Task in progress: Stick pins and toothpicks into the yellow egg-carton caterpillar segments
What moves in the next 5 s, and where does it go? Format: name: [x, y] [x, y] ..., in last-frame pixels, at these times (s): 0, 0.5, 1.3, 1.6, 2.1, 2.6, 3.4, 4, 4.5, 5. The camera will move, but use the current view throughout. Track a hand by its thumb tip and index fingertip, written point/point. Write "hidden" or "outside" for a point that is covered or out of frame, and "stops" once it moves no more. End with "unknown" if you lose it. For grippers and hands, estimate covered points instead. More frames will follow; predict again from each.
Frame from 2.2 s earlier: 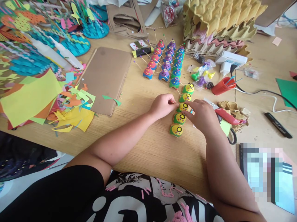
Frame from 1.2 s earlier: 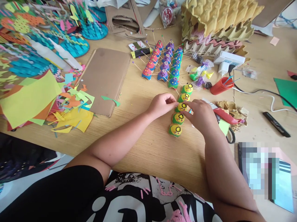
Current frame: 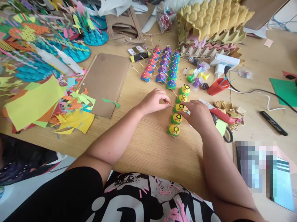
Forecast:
left hand: [170, 105]/[169, 104] [174, 109]/[174, 102] [176, 105]/[174, 105] [176, 105]/[173, 105] [176, 105]/[173, 105] [176, 105]/[173, 107] [176, 106]/[172, 106] [175, 104]/[174, 104] [172, 106]/[169, 106] [172, 97]/[171, 98]

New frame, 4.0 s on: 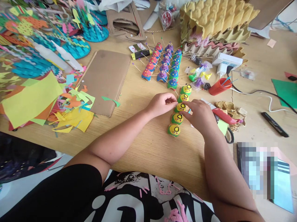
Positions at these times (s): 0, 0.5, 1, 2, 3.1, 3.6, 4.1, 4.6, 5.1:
left hand: [177, 103]/[176, 103] [174, 105]/[170, 106] [174, 96]/[172, 97] [181, 103]/[174, 106] [178, 103]/[173, 106] [178, 102]/[173, 107] [173, 103]/[172, 106] [176, 95]/[175, 97] [175, 101]/[173, 101]

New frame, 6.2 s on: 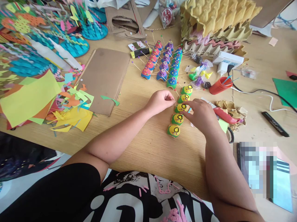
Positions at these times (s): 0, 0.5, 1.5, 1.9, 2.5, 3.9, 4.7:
left hand: [175, 102]/[173, 101] [177, 103]/[175, 103] [182, 104]/[174, 103] [182, 104]/[175, 102] [170, 90]/[167, 96] [174, 101]/[172, 102] [175, 100]/[172, 101]
right hand: [181, 110]/[182, 105] [181, 111]/[182, 105] [181, 111]/[182, 105] [181, 109]/[181, 101] [174, 103]/[173, 103] [175, 102]/[174, 104] [176, 102]/[174, 105]

